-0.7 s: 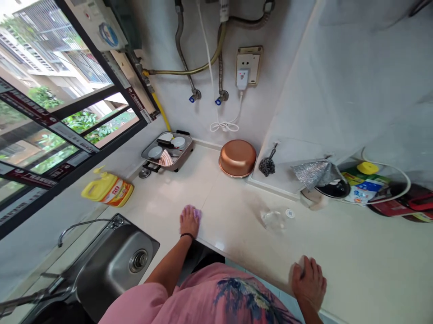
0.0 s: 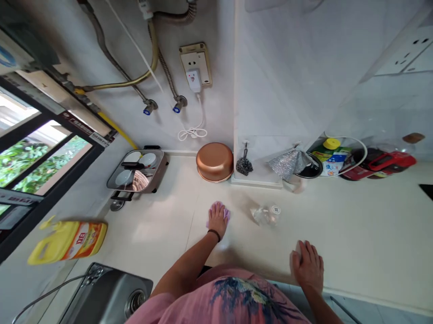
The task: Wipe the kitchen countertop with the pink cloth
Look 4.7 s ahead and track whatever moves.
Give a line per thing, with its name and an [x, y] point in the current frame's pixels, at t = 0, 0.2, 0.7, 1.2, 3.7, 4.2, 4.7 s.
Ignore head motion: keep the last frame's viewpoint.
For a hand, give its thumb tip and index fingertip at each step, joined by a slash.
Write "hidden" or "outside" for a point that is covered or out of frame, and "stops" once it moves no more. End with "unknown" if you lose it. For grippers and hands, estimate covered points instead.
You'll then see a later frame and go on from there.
pink cloth: [220, 214] [228, 202] [230, 194] [250, 236] [161, 263] [170, 280] [169, 280]
clear plastic bottle: [265, 214] [265, 214] [265, 214] [265, 214] [265, 214] [256, 222] [247, 229]
left hand: [224, 218]/[222, 207] [233, 206]/[232, 196] [236, 198]/[233, 190] [256, 245]/[257, 232] [166, 259]/[160, 251] [179, 275]/[172, 265] [177, 276]/[171, 266]

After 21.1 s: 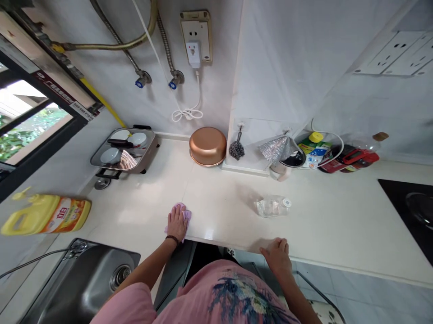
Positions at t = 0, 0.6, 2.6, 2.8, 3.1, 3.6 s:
pink cloth: [180, 218] [247, 233] [174, 215] stops
clear plastic bottle: [272, 206] [272, 206] [275, 207] [269, 207] [259, 202] [249, 240]
left hand: [186, 219]/[185, 209] [255, 246]/[259, 235] [180, 216]/[177, 207] [180, 215]/[178, 206] unknown

